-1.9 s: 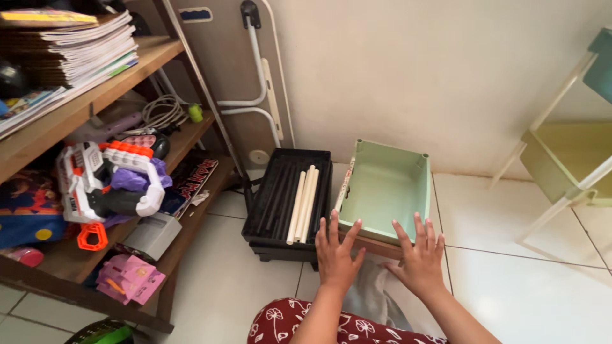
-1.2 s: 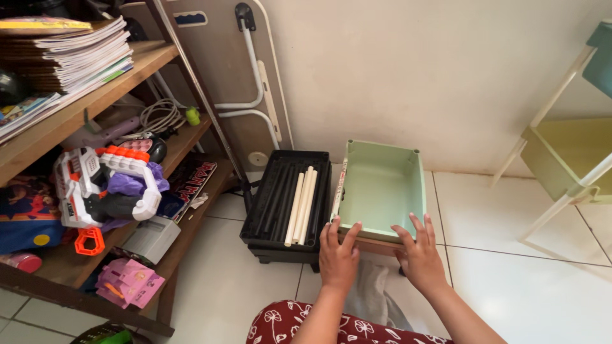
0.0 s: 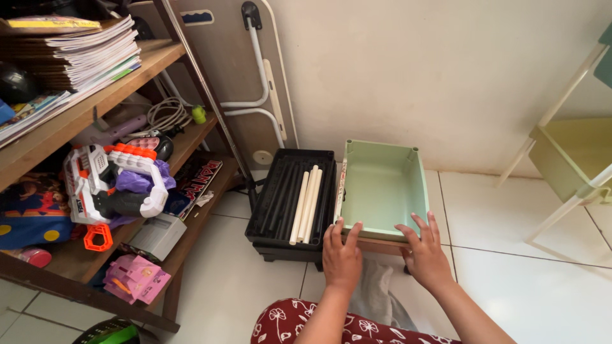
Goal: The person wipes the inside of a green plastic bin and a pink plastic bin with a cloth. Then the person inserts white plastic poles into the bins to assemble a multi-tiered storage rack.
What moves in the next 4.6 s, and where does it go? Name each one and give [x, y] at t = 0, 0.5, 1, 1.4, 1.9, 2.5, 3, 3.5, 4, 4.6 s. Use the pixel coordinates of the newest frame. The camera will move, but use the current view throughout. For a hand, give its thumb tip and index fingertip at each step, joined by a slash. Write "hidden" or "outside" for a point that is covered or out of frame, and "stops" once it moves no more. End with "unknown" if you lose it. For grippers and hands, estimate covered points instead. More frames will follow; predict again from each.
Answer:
pink plastic bin with wheels: [380, 247] [381, 247] [371, 246] [368, 242] stops
left hand: [355, 248]/[359, 224] [351, 248]/[359, 223] [327, 244]/[319, 220] [325, 253]/[321, 219] [324, 247]/[318, 222] [318, 242]/[317, 237] [320, 236]/[318, 236] [328, 249]/[325, 237] [327, 250]/[324, 236] [324, 249]/[329, 237]
right hand: [406, 251]/[397, 227] [407, 251]/[397, 226] [403, 252]/[395, 219] [397, 261]/[391, 220] stops

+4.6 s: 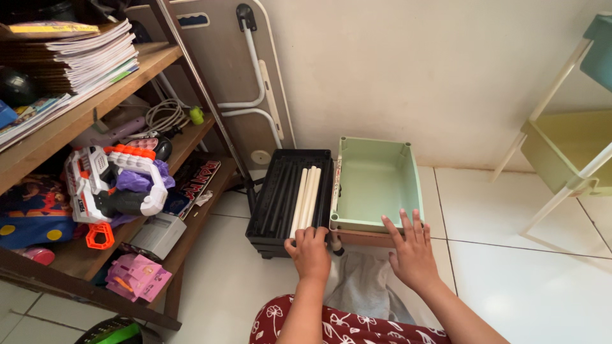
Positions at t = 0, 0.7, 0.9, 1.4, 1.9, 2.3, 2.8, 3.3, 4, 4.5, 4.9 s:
black plastic tray holding poles: [292, 196] [290, 196] [291, 195] [283, 191] [282, 187] [280, 184] [287, 192] [292, 195] stops
left hand: [321, 244]/[326, 232] [319, 246]/[324, 239] [317, 247]/[322, 238] [297, 246]/[302, 233] [296, 239]/[303, 226] [298, 228]/[297, 218] [249, 220]/[229, 232] [257, 220]/[251, 226] [257, 220]/[264, 232] [261, 227]/[270, 241] [261, 219]/[261, 226]
right hand: [391, 254]/[384, 216] [392, 254]/[384, 215] [391, 254]/[383, 215] [390, 254]/[382, 215] [383, 248]/[375, 209] [367, 238]/[368, 207] [319, 255]/[333, 232] [319, 255]/[338, 238] [318, 250]/[335, 237] stops

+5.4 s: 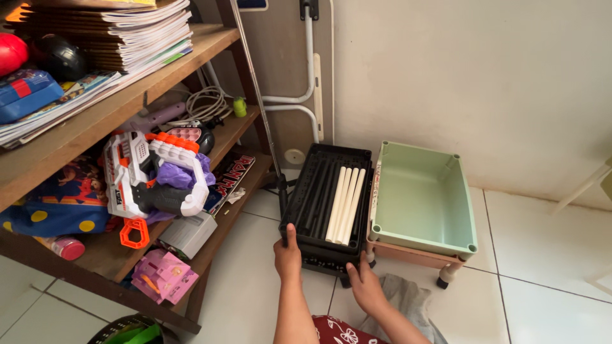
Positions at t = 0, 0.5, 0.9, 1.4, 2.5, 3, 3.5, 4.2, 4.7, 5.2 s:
pink plastic bin with wheels: [414, 257] [414, 257] [414, 257] [414, 257] [400, 243] stops
left hand: [290, 224]/[293, 239] [287, 224]/[288, 240] [286, 226]/[285, 240] [330, 237]/[317, 223] [362, 257]/[356, 233] stops
right hand: [350, 264]/[364, 251] [349, 266]/[363, 254] [345, 270]/[359, 254] [389, 258]/[394, 230] [410, 259]/[407, 216] [413, 257]/[406, 217] [413, 261]/[406, 218] stops

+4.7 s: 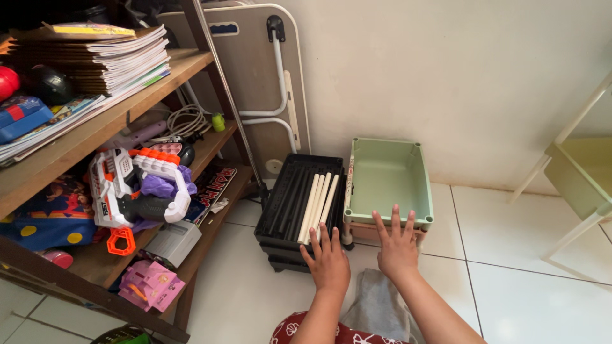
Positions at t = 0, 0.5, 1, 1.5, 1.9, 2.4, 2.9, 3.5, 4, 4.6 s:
rack with teal and yellow bins: [581, 168] [581, 168] [581, 168] [581, 168] outside [605, 203] [580, 209] [577, 197] [602, 201] outside
white plastic pole: [568, 237] [568, 237] [568, 237] [568, 237] [568, 237] [466, 279] hidden hidden [453, 255] [478, 250]
left hand: [342, 253]/[334, 229] [342, 253]/[334, 229] [345, 250]/[340, 226] [428, 252]/[432, 233] [432, 272]/[438, 255] [438, 277]/[436, 256] [451, 240]/[444, 232] [451, 224]/[445, 213] [440, 263]/[437, 246] [466, 270]/[463, 245]
right hand: [385, 252]/[376, 212] [386, 251]/[377, 210] [375, 249]/[378, 206] [595, 201]/outside [595, 201]/[599, 200] [472, 229]/[479, 226] [450, 259]/[453, 241] [462, 262]/[459, 259] [487, 235]/[497, 232] [510, 234]/[517, 224]

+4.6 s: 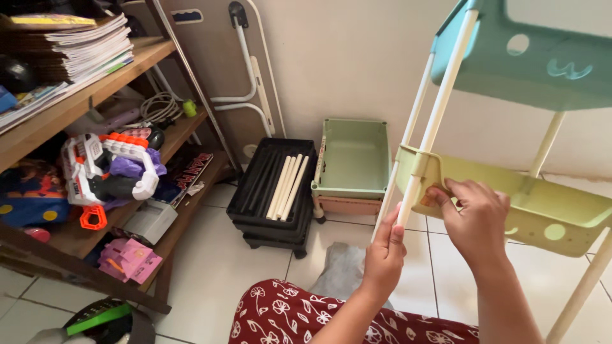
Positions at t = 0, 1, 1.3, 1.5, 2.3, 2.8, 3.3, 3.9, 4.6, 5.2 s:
rack with teal and yellow bins: [516, 139] [478, 201] [466, 204] [467, 203] [467, 203] [467, 201] [468, 201] [470, 192] [468, 205] [486, 232]
white plastic pole: [405, 208] [404, 217] [388, 214] [388, 214] [388, 213] [381, 242] [313, 187] [289, 177] [280, 190] [280, 190]
white plastic pole: [580, 296] [563, 290] [542, 290] [542, 289] [539, 284] [539, 284] [539, 284] [539, 284] [527, 265] [483, 309]
left hand: [400, 228]/[401, 208] [405, 229]/[400, 218] [388, 230]/[382, 222] [386, 232]/[378, 216] [384, 233]/[381, 228] [384, 220]/[391, 224] [315, 201]/[304, 187] [286, 199]/[285, 185] [393, 229]/[397, 226] [487, 303]/[480, 301]
right hand: [436, 194]/[443, 186] [424, 203]/[433, 194] [407, 235]/[418, 203] [413, 232]/[417, 202] [415, 231]/[419, 201] [414, 229]/[418, 200] [414, 223]/[420, 195] [420, 220]/[426, 193] [512, 251]/[521, 239] [514, 264]/[543, 247]

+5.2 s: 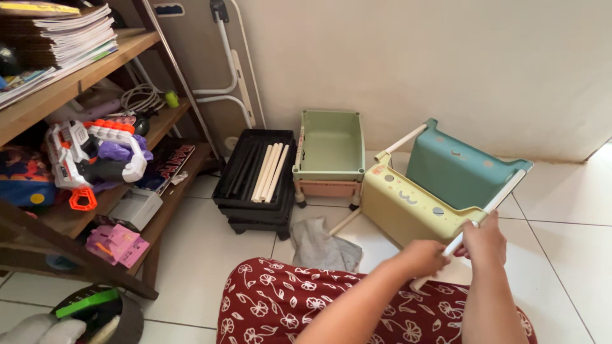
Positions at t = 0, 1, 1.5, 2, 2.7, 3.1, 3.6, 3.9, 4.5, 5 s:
rack with teal and yellow bins: [442, 191] [477, 205] [472, 198] [471, 200] [472, 199] [469, 197] [474, 173] [443, 151] [419, 164] [418, 170]
white plastic pole: [442, 258] [443, 250] [445, 253] [447, 250] [273, 160] [272, 163] [269, 172] stops
left hand: [448, 259]/[443, 259] [452, 254]/[449, 252] [453, 248]/[451, 268] [451, 253]/[445, 259] [274, 182]/[265, 166] [266, 188]/[267, 177] [324, 158]/[321, 153] [335, 157]/[327, 158] [338, 170]/[330, 178] [343, 193]/[335, 195]
right hand: [468, 223]/[491, 209] [477, 223]/[491, 216] [468, 217]/[475, 216] [467, 218]/[474, 216] [428, 222]/[463, 201] [431, 218]/[459, 199] [461, 200]/[505, 202] [434, 194]/[470, 193] [407, 209]/[431, 214] [393, 185]/[440, 153]

